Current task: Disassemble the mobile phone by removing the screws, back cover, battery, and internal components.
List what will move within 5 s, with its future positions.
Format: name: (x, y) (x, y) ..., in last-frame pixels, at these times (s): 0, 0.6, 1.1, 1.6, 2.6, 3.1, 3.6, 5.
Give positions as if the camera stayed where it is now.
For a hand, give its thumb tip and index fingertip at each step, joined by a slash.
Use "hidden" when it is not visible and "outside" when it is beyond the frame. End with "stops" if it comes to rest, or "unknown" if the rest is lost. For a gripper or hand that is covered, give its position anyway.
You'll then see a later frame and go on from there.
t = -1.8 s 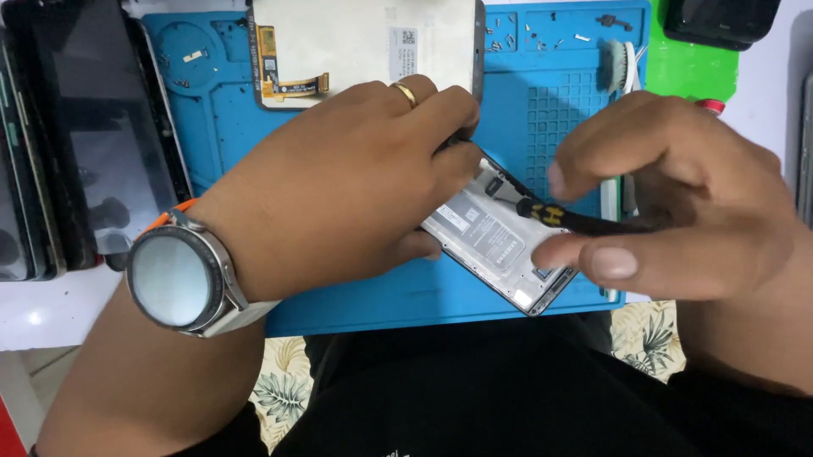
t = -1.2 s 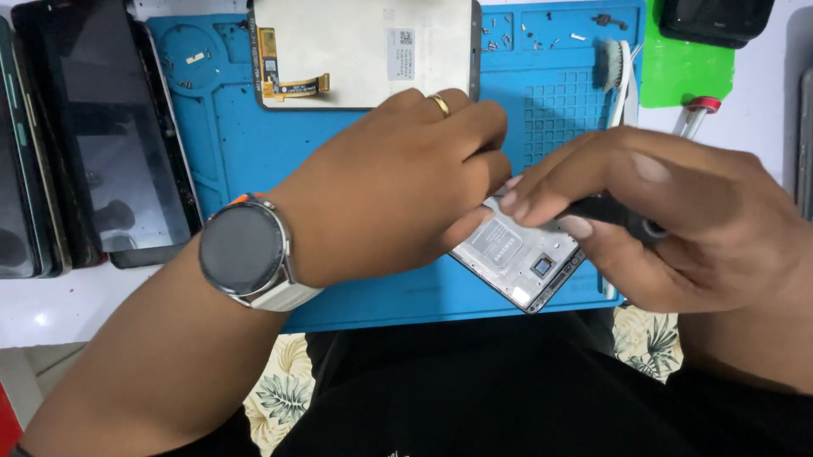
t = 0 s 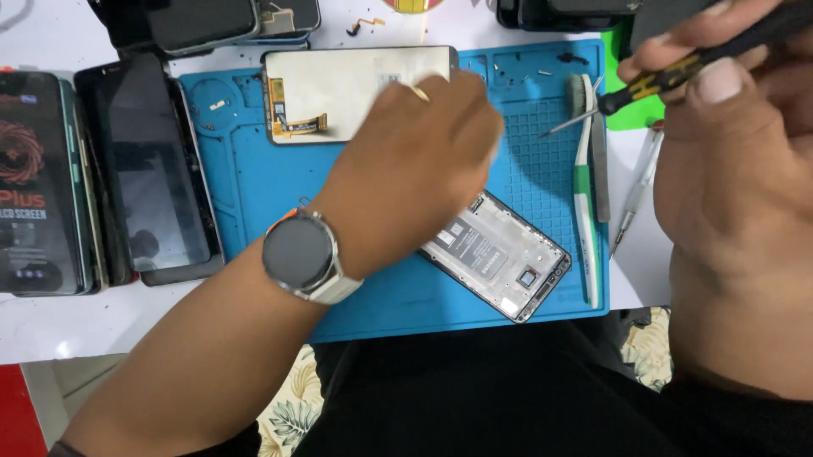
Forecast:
Samsung phone body without screen: (467, 234) (467, 234) (458, 229) (458, 228) (451, 220) (449, 223) (455, 231) (465, 234)
black and yellow screwdriver: (686, 70) (655, 66) (564, 152) (559, 161) (537, 194) stops
left hand: (462, 132)/(472, 144) (446, 65)/(456, 75) (415, 170)/(428, 157) (406, 169)/(425, 159) (394, 185)/(390, 181) (409, 178)/(413, 172) (429, 211)/(439, 198) (436, 219)/(434, 210)
right hand: (719, 69)/(706, 32) (667, 61)/(675, 29) (551, 166)/(606, 82) (546, 175)/(600, 97) (535, 217)/(548, 195) (536, 220)/(533, 216) (534, 219)/(551, 186) (542, 210)/(541, 179)

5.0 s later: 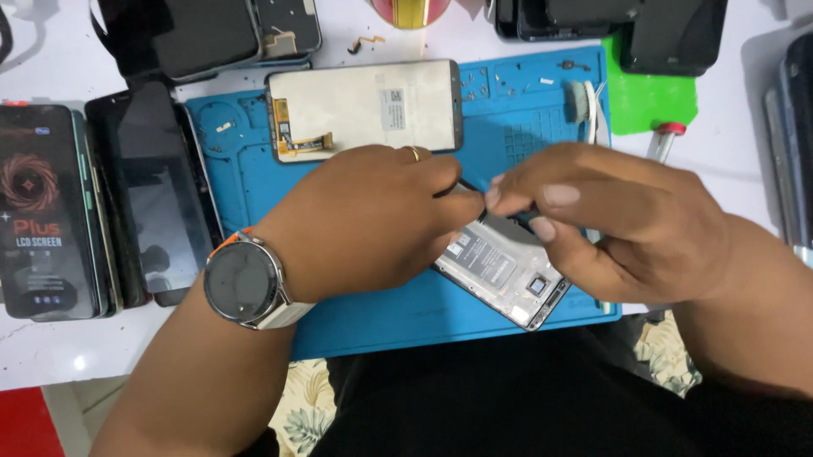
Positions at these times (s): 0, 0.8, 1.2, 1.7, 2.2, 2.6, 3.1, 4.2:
Samsung phone body without screen: (473, 246) (471, 248) (472, 251) (480, 251) (496, 254) (495, 249) (495, 249) (481, 241)
black and yellow screwdriver: (540, 209) (527, 212) (525, 211) (682, 128) (745, 69) (597, 102) (567, 166) (553, 175)
green and white toothbrush: (592, 133) (592, 133) (592, 133) (592, 133) (592, 133) (592, 133) (592, 133) (643, 205)
metal tweezers: hidden hidden hidden (622, 182) (622, 182) hidden hidden (601, 169)
left hand: (443, 231)/(440, 222) (445, 236)/(441, 217) (451, 245)/(467, 207) (452, 205)/(456, 208) (443, 206)/(468, 213) (446, 205)/(475, 204) (457, 136)/(453, 151) (452, 278)/(473, 200)
right hand: (549, 222)/(547, 197) (562, 221)/(550, 192) (551, 232)/(547, 202) (634, 140)/(753, 19) (731, 49)/(707, 29) (545, 150)/(567, 34) (545, 178)/(530, 141) (628, 145)/(614, 112)

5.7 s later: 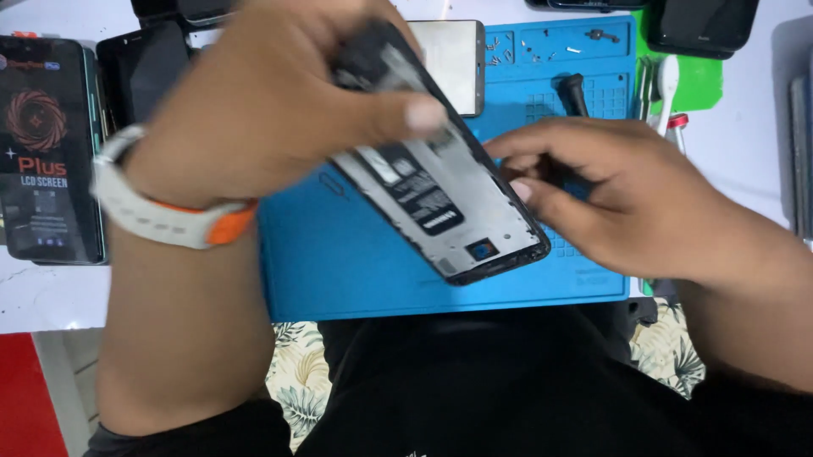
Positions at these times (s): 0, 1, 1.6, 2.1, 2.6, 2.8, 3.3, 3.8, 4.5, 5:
Samsung phone body without screen: (426, 163) (325, 175) (471, 151) (469, 153) (458, 144) (461, 155) (453, 180) (456, 188) (454, 184) (461, 184)
metal SIM ejector pin: (334, 187) hidden (542, 189) (539, 190) (528, 164) (548, 149) (543, 183) hidden hidden hidden
small SIM tray with reddish card: hidden hidden hidden hidden hidden hidden (504, 192) (511, 187) (530, 154) (527, 146)
left hand: (441, 121)/(415, 92) (307, 61)/(266, 94) (470, 140)/(477, 125) (475, 152)/(482, 132) (485, 108)/(476, 111) (492, 115)/(475, 120) (491, 130)/(464, 141) (490, 136)/(459, 148) (490, 139)/(453, 145) (494, 141)/(462, 152)
right hand: (520, 183)/(487, 152) (487, 182)/(471, 171) (557, 184)/(573, 152) (557, 194)/(573, 163) (533, 173)/(542, 154) (562, 131)/(563, 126) (519, 184)/(522, 201) (532, 189)/(540, 205) (547, 164)/(559, 161) (546, 143)/(571, 76)

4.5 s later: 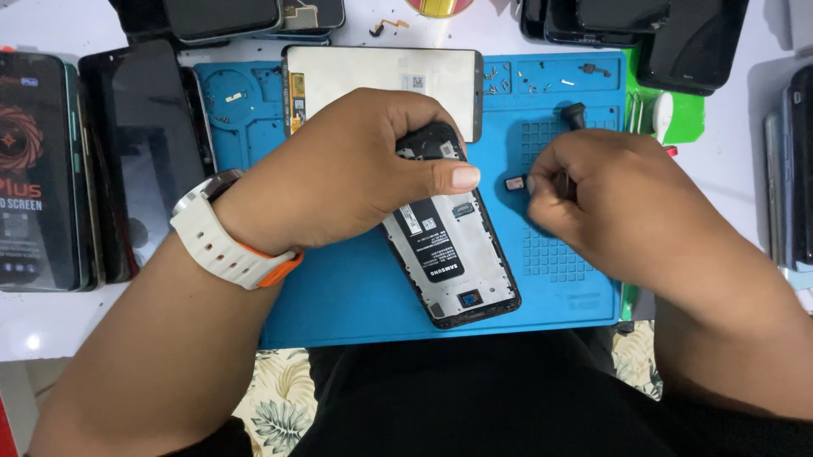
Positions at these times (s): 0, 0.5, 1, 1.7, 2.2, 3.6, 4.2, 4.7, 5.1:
Samsung phone body without screen: (447, 228) (451, 230) (476, 247) (473, 255) (474, 254) (460, 253) (451, 246) (447, 238) (452, 238)
SIM tray with white card: hidden hidden hidden hidden hidden (501, 214) (519, 206) (536, 187) (529, 186)
left hand: (482, 178)/(444, 180) (485, 181)/(453, 187) (494, 208)/(494, 194) (499, 222)/(510, 203) (502, 218)/(505, 201) (492, 202)/(425, 197) (487, 194)/(430, 200) (477, 184)/(456, 191) (480, 181)/(461, 191)
right hand: (533, 192)/(545, 190) (533, 176)/(557, 112) (545, 196)/(544, 156) (533, 207)/(569, 184) (526, 209)/(562, 187) (512, 212)/(521, 228) (539, 201)/(544, 217) (563, 189)/(569, 199) (554, 186)/(550, 178)

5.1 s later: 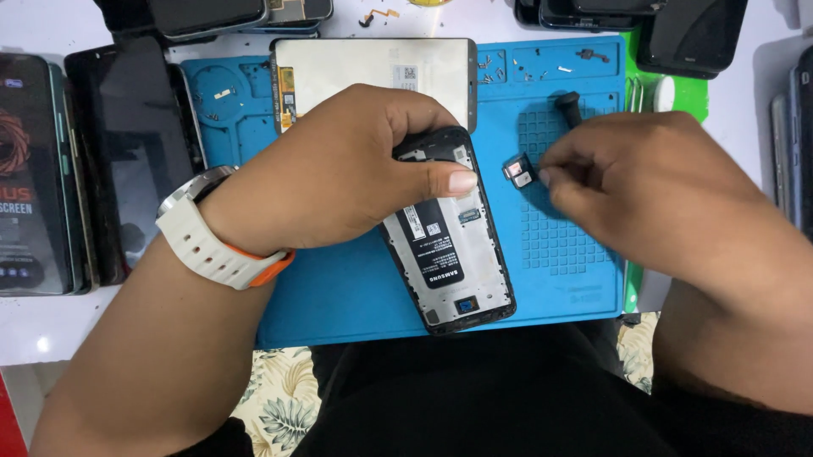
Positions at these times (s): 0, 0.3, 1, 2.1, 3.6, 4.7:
Samsung phone body without screen: (447, 234) (452, 227) (464, 112) (460, 110) (481, 177) (456, 100)
left hand: (475, 175)/(455, 186) (478, 165)/(455, 175) (431, 77)/outside (430, 83)/outside (460, 132)/(466, 38) (401, 52)/outside
right hand: (553, 178)/(549, 171) (565, 175)/(571, 151) (564, 211)/(499, 108) (535, 234)/(520, 135) (577, 145)/(571, 34) (560, 179)/(574, 99)

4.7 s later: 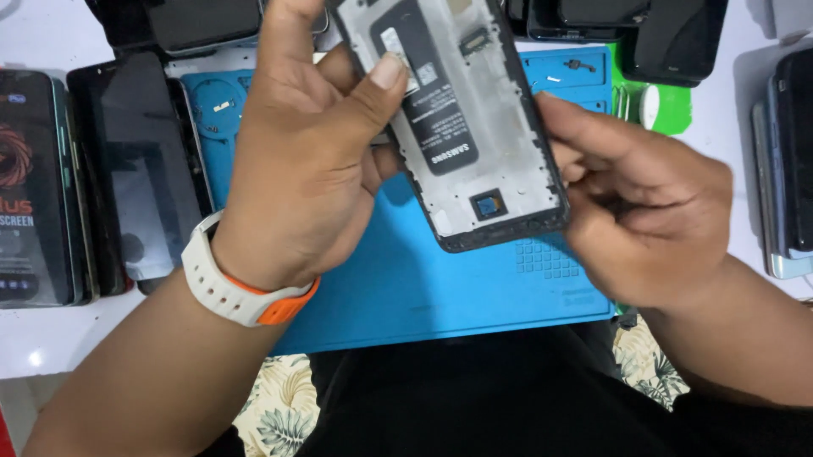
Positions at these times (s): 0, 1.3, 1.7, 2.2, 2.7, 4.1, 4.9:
Samsung phone body without screen: (451, 108) (432, 85) (434, 91) (433, 83) (448, 89) (446, 111) (525, 107)
left hand: (397, 63)/outside (370, 67)/(307, 2) (367, 67)/(309, 8) (361, 75)/(300, 14) (424, 67)/outside (383, 26)/(351, 21) (445, 130)/(436, 65)
right hand: (553, 183)/(564, 106) (575, 168)/(597, 103) (569, 156)/(583, 78) (520, 187)/(583, 54) (568, 157)/(577, 71) (571, 210)/(606, 91) (706, 105)/outside

